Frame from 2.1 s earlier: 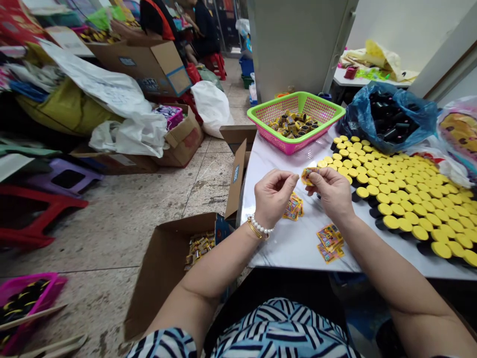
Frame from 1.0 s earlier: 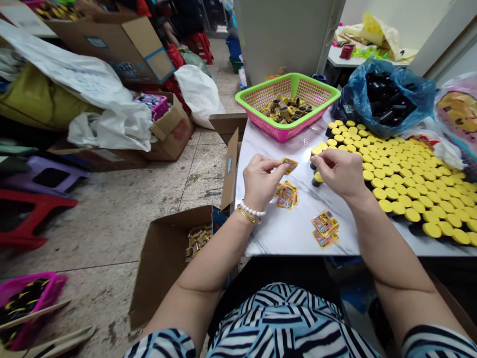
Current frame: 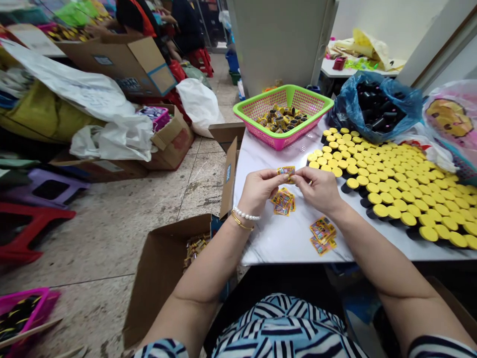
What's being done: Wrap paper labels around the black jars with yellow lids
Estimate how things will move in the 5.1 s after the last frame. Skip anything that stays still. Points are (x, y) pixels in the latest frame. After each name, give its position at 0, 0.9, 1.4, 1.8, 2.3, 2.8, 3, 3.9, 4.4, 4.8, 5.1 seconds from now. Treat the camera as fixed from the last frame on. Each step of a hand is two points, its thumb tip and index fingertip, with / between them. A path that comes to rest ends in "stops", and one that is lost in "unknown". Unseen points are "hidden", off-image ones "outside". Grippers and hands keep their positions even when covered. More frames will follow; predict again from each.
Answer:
yellow printed label: (285, 172) (288, 173) (285, 173) (297, 196) (303, 166) (299, 184) (304, 177) (294, 172) (283, 173) stops
black jar with yellow lid: hidden (302, 169) (302, 183) (303, 193) (302, 194) (302, 194) (302, 194) (302, 194) (306, 191) (310, 166) (299, 171)
left hand: (290, 174)/(287, 177) (284, 169)/(284, 171) (285, 172)/(287, 173) (295, 199)/(301, 199) (296, 176)/(292, 180) (294, 174)/(290, 181) (287, 168)/(289, 182) (292, 174)/(288, 172) (286, 169)/(284, 174) (282, 169)/(279, 172) (283, 168)/(282, 170)
right hand: (294, 175)/(293, 181) (305, 172)/(306, 160) unknown

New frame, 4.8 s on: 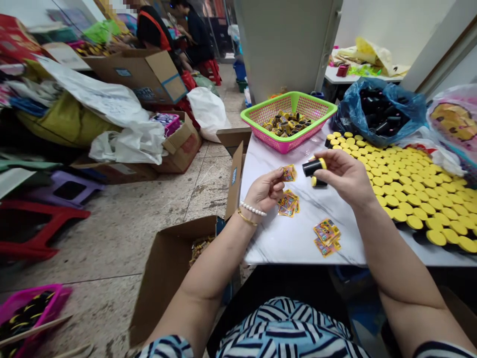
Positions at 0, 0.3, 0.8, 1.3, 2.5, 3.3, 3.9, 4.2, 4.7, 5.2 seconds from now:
yellow printed label: (288, 173) (288, 173) (291, 175) (291, 175) (291, 174) (292, 182) (290, 182) (291, 181) (294, 168) hidden
black jar with yellow lid: (314, 167) (303, 172) (304, 173) (306, 173) (295, 174) (297, 184) (292, 185) (294, 184) (298, 169) hidden
left hand: (287, 170)/(284, 173) (288, 169)/(287, 172) (289, 168)/(290, 174) (290, 168)/(290, 176) (291, 173)/(295, 170) (294, 171)/(294, 180) (291, 167)/(292, 186) (291, 166)/(291, 189) (275, 163)/(275, 170) (265, 158)/(264, 165)
right hand: (312, 173)/(311, 158) (304, 175)/(306, 164) (301, 178)/(308, 167) (304, 172)/(313, 165) (303, 182)/(296, 171) (297, 184)/(295, 173) (297, 184)/(297, 175) (298, 184)/(298, 177) (289, 164)/(291, 157) (276, 200)/(279, 199)

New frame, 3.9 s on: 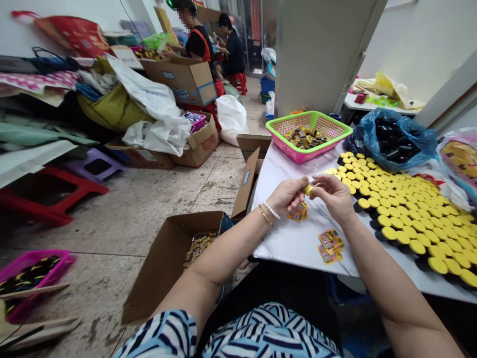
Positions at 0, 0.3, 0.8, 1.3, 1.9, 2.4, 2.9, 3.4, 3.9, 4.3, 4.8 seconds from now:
yellow printed label: (306, 187) (307, 186) (309, 176) hidden hidden hidden hidden hidden hidden hidden hidden
black jar with yellow lid: (308, 189) (310, 188) (314, 177) hidden hidden hidden hidden hidden hidden hidden hidden
yellow printed label: hidden hidden hidden (294, 204) (306, 181) (307, 197) (317, 180) (315, 179) (306, 183) stops
left hand: (309, 173)/(307, 191) (309, 173)/(306, 193) (293, 169)/(292, 175) (286, 163)/(284, 169) (310, 184)/(302, 184) (312, 186)/(298, 198) (306, 171)/(304, 183) (307, 174)/(309, 186) (311, 181)/(307, 182) (305, 177)/(301, 179) (304, 177)/(301, 179)
right hand: (312, 189)/(313, 181) (313, 189)/(314, 183) (306, 172)/(308, 166) (289, 202)/(291, 202) (309, 184)/(313, 172) (309, 186)/(310, 197) (319, 175)/(318, 184) (320, 174)/(317, 187) (311, 183)/(309, 194) (309, 184)/(309, 187) (329, 198)/(323, 191)

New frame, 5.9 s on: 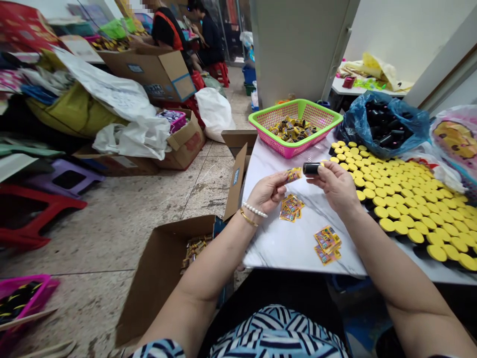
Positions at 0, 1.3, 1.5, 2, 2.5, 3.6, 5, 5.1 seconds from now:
black jar with yellow lid: (313, 170) (308, 177) (307, 177) (305, 180) (309, 178) (306, 181) (297, 181) (296, 182)
left hand: (289, 175)/(293, 172) (291, 175)/(291, 175) (291, 174)/(290, 175) (293, 173)/(289, 176) (292, 173)/(289, 175) (292, 175)/(290, 178) (299, 181)/(298, 175) (300, 183)/(300, 176)
right hand: (318, 166)/(319, 167) (308, 174)/(317, 173) (307, 179)/(315, 173) (303, 187)/(312, 176) (307, 185)/(315, 174) (304, 185)/(312, 177) (302, 189)/(301, 176) (300, 190)/(301, 177)

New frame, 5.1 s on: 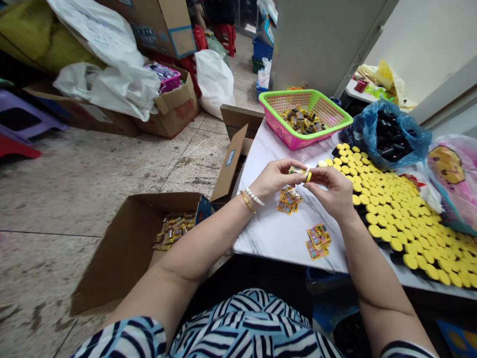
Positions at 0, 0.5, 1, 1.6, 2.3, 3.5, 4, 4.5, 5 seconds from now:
left hand: (310, 177)/(309, 170) (304, 165)/(302, 160) (305, 166)/(298, 179) (306, 166)/(302, 180) (305, 165)/(300, 179) (304, 169)/(296, 192) (300, 162)/(295, 166) (297, 180)/(294, 182) (302, 193)/(301, 192)
right hand: (306, 184)/(309, 172) (304, 180)/(309, 171) (303, 186)/(306, 168) (306, 182)/(308, 178) (307, 183)/(310, 180) (301, 187)/(307, 168) (352, 125)/(351, 127) (318, 174)/(316, 169) (320, 176)/(316, 177)

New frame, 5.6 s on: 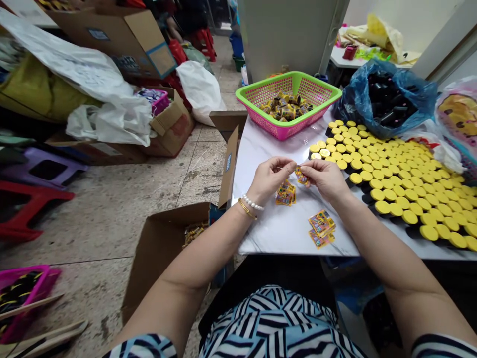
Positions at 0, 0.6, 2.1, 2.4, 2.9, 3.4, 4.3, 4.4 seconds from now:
yellow printed label: (302, 176) (299, 170) (298, 169) (299, 168) (291, 166) (284, 160) stops
black jar with yellow lid: hidden hidden hidden hidden (318, 158) (314, 159) (303, 158) (299, 162)
left hand: (300, 167)/(295, 165) (284, 154)/(286, 169) (296, 166)/(295, 166) (295, 165)/(295, 164) (297, 167)/(294, 168) (282, 157)/(281, 159) stops
right hand: (300, 167)/(300, 169) (301, 161)/(302, 174) (302, 163)/(302, 176) (302, 163)/(304, 177) (299, 169)/(296, 174) (317, 165)/(315, 162) (307, 158)/(307, 156) (304, 159)/(307, 157)

